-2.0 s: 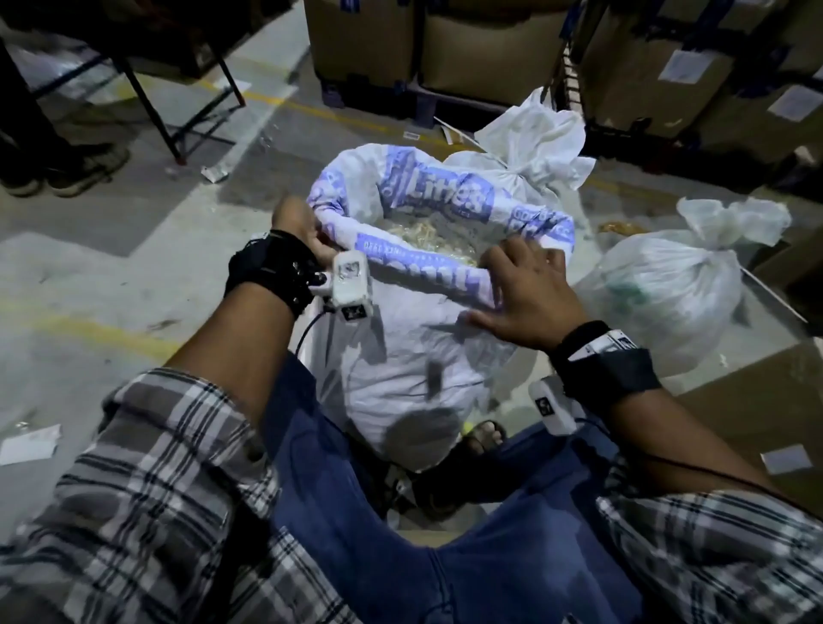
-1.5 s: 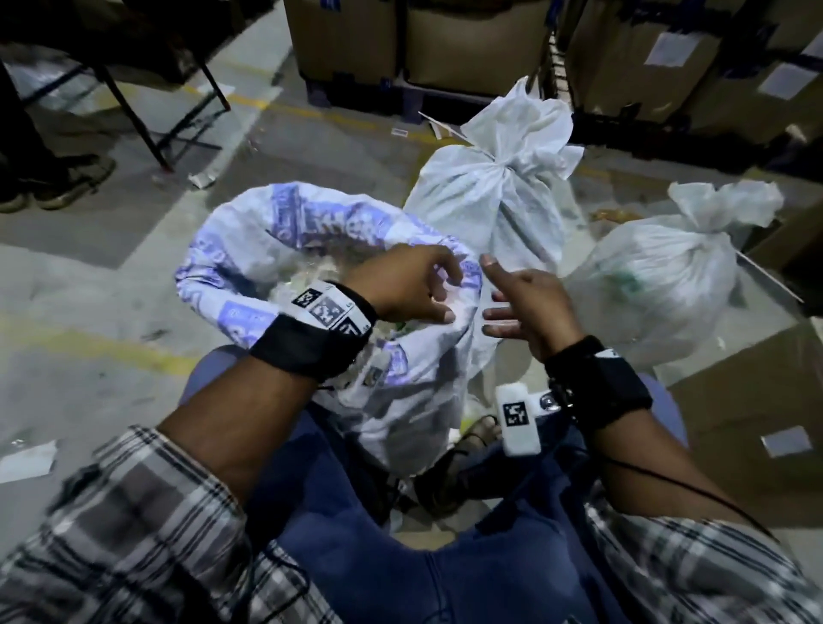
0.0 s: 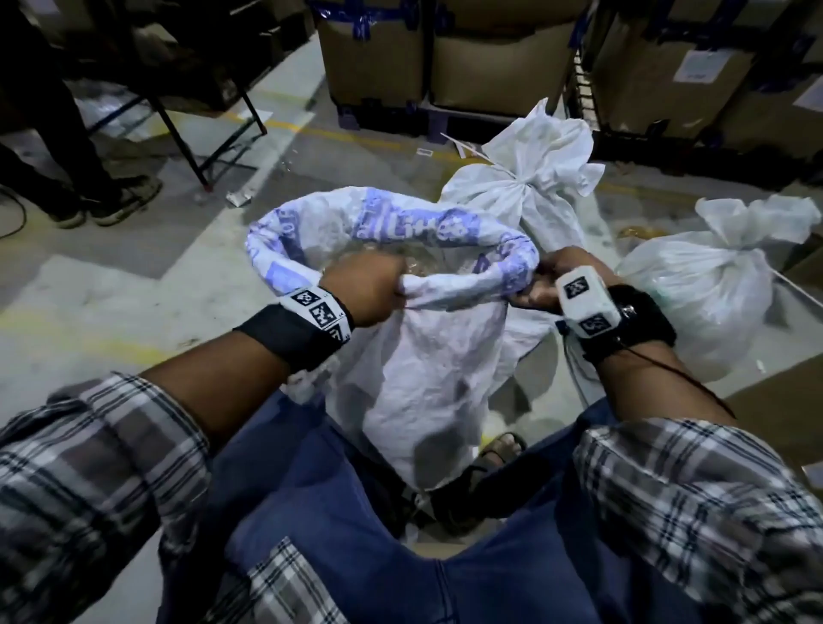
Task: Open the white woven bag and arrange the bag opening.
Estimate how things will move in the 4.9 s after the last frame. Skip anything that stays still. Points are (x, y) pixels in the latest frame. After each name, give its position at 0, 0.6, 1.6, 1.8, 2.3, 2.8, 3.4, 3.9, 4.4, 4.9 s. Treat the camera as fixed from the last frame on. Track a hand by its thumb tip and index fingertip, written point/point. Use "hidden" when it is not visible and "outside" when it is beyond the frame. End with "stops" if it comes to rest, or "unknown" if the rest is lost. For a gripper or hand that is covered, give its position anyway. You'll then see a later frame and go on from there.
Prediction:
white woven bag with blue print: (405, 315) (400, 310) (385, 293) (384, 295) (385, 296) (367, 296) (372, 311) (394, 318) (396, 319) (388, 317)
left hand: (404, 298)/(403, 281) (370, 285)/(378, 274) (401, 313)/(410, 285) (401, 321)/(399, 294) (385, 305)/(390, 282) (343, 289)/(355, 281) (307, 273)/(319, 247) (404, 339)/(411, 307) (372, 310)/(378, 287) (359, 292)/(353, 270)
right hand: (525, 264)/(501, 259) (490, 249)/(499, 259) (479, 263)/(472, 266) (474, 284)/(458, 278) (484, 258)/(464, 257) (435, 244)/(444, 267) (434, 290)/(426, 288) (482, 289)/(486, 293) (477, 272)/(482, 274) (491, 283)/(471, 280)

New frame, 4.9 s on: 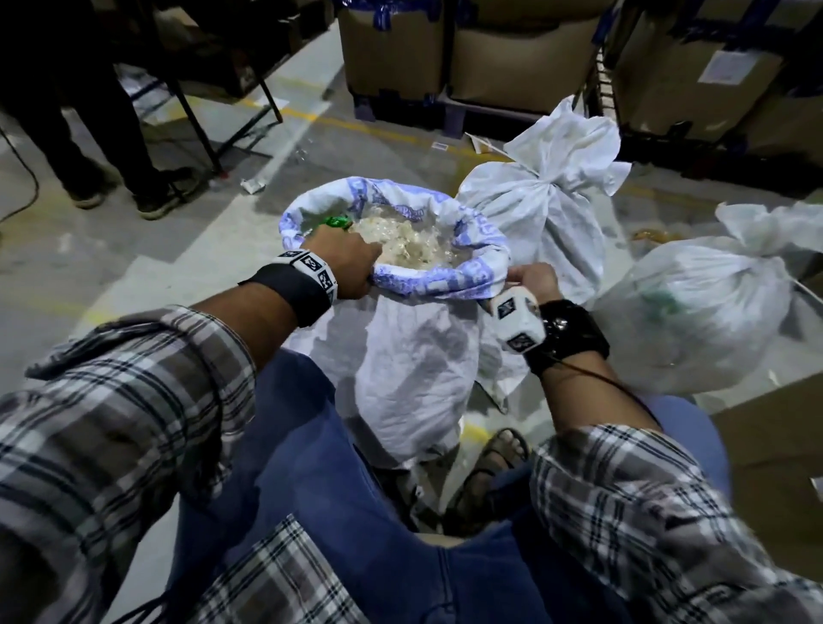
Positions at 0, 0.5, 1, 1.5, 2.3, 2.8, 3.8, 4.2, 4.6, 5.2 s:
white woven bag with blue print: (399, 309) (418, 323) (410, 313) (428, 313) (436, 320) (435, 321) (443, 329) (441, 328) (442, 330) (415, 317)
left hand: (371, 283)/(366, 260) (444, 339)/(470, 306) (387, 300)/(398, 269) (414, 320)/(419, 304) (420, 334)/(463, 277) (411, 308)/(445, 281) (345, 262)/(346, 271) (339, 243)/(337, 251) (375, 301)/(358, 311) (311, 259)/(321, 267)
right hand: (503, 278)/(484, 275) (492, 267)/(494, 287) (508, 268)/(481, 267) (513, 268)/(516, 273) (516, 287)/(523, 308) (541, 316)/(518, 312) (562, 280)/(545, 282) (547, 277)/(535, 277) (538, 299)/(538, 305) (525, 294)/(516, 288)

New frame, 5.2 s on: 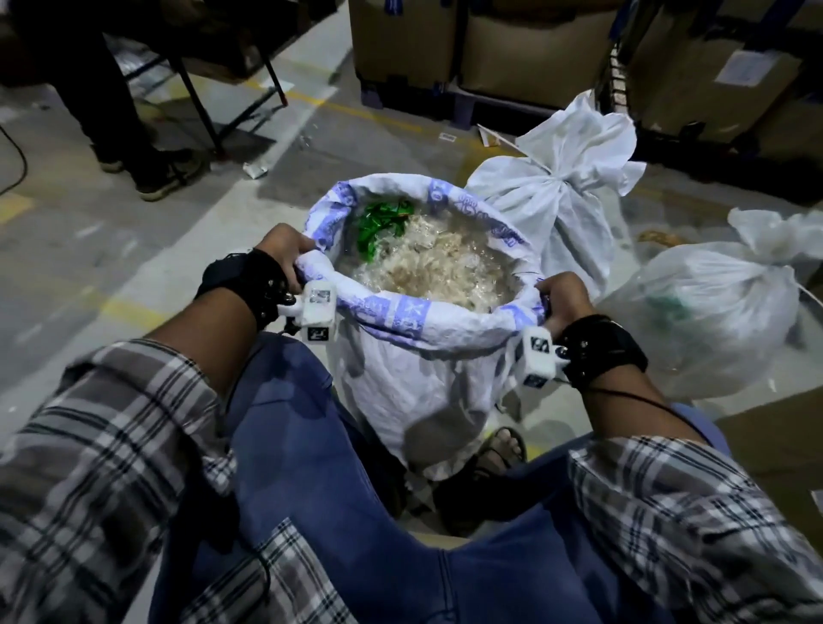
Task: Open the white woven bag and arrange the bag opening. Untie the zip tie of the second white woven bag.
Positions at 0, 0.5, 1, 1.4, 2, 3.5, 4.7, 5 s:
white woven bag with blue print: (422, 315) (440, 319) (419, 299) (372, 225) (356, 225) (335, 218) stops
plain white woven bag: (556, 203) (556, 203) (556, 203) (556, 203) (556, 203) (556, 203) (526, 301) (530, 330)
white zip tie: (514, 148) (514, 148) (514, 148) (514, 148) (514, 148) (514, 148) (514, 148) (552, 293)
left hand: (316, 250)/(326, 259) (377, 199)/(356, 207) (329, 230)/(327, 232) (276, 140)/(262, 149) (305, 185)/(251, 156) (403, 173)/(378, 150) (527, 258)/(530, 250) (540, 297)/(549, 287)
right hand: (534, 295)/(525, 289) (537, 298)/(537, 316) (493, 273)/(498, 264) (453, 177)/(454, 170) (415, 211)/(419, 209) (473, 239)/(479, 235) (552, 307)/(564, 308) (561, 352)/(577, 354)

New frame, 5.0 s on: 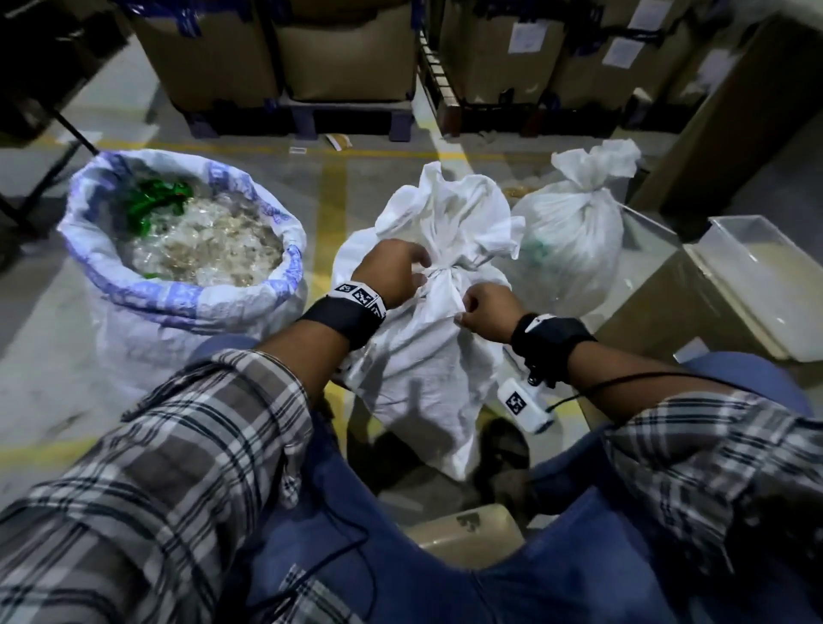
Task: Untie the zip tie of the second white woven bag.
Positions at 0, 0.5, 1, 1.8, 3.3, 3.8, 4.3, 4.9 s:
plain white woven bag: (427, 309) (435, 301) (437, 294) (439, 296) (440, 315) stops
white zip tie: (440, 269) (440, 280) (449, 289) (452, 287) (460, 302) (459, 292) (456, 305) (456, 311)
left hand: (422, 277)/(427, 265) (425, 275)/(426, 277) (445, 275)/(438, 277) (434, 276)/(452, 274) (454, 291)/(454, 292) (452, 286)/(452, 285) (448, 298)/(449, 299) (450, 302)/(449, 303)
right hand: (458, 319)/(471, 316) (475, 271)/(461, 270) (465, 278)/(456, 280) (462, 285)/(469, 299) (485, 302)/(485, 287) (475, 286)/(480, 291) (472, 307)/(474, 318) (467, 307)/(469, 317)

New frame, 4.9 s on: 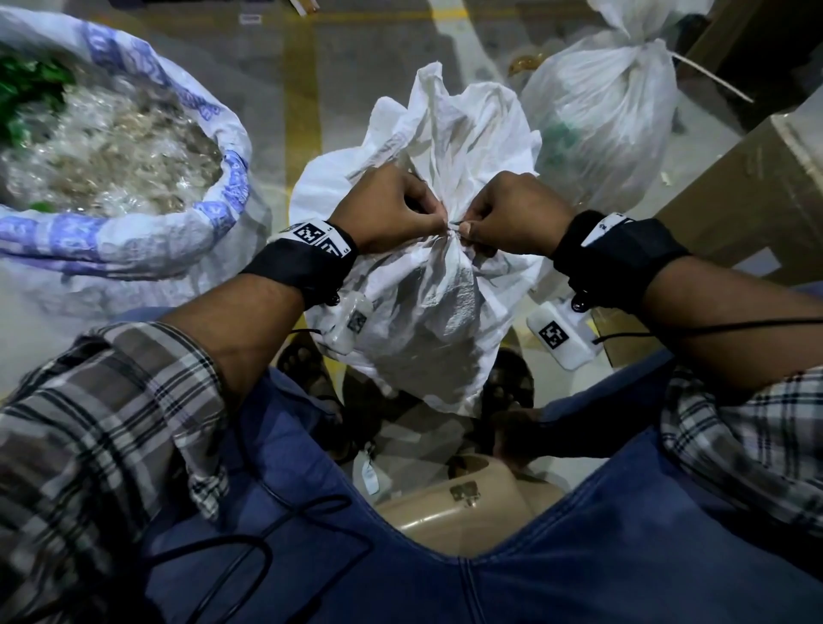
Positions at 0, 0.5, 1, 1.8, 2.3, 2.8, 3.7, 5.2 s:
white zip tie: (455, 226) (473, 235) (442, 209) (440, 222) (435, 219) (431, 216) (441, 216) (450, 215)
left hand: (441, 222)/(440, 222) (443, 213)/(433, 216) (425, 202)/(425, 207) (424, 219)/(425, 221) (427, 216)/(427, 218) (435, 215)/(430, 216) (437, 215)/(434, 216) (443, 216)/(439, 218)
right hand: (465, 227)/(467, 241) (454, 206)/(457, 224) (457, 224)/(448, 206) (440, 228)/(443, 217) (440, 222)/(452, 227) (441, 221)/(458, 221) (457, 216)/(458, 219) (454, 209)/(456, 201)

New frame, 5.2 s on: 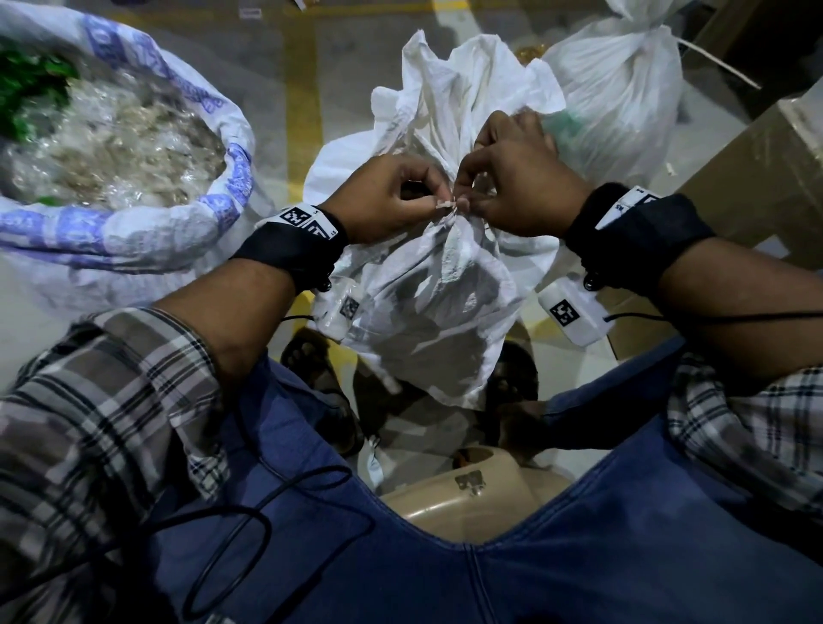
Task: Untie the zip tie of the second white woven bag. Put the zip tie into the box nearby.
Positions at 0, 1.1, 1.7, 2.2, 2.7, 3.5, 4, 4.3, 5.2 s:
plain white woven bag: (437, 229) (430, 204) stops
white zip tie: (453, 205) (469, 119) (569, 123) (653, 125) (755, 113) outside outside outside outside
left hand: (446, 205)/(441, 207) (457, 95)/(466, 101) (538, 144)/(527, 166) (650, 151)/(649, 169) (732, 96)/(725, 119) outside outside outside outside
right hand: (457, 198)/(459, 190) (452, 167)/(461, 178) (659, 35)/(639, 51) (659, 130)/(648, 136) (760, 120)/(773, 127) outside outside outside outside

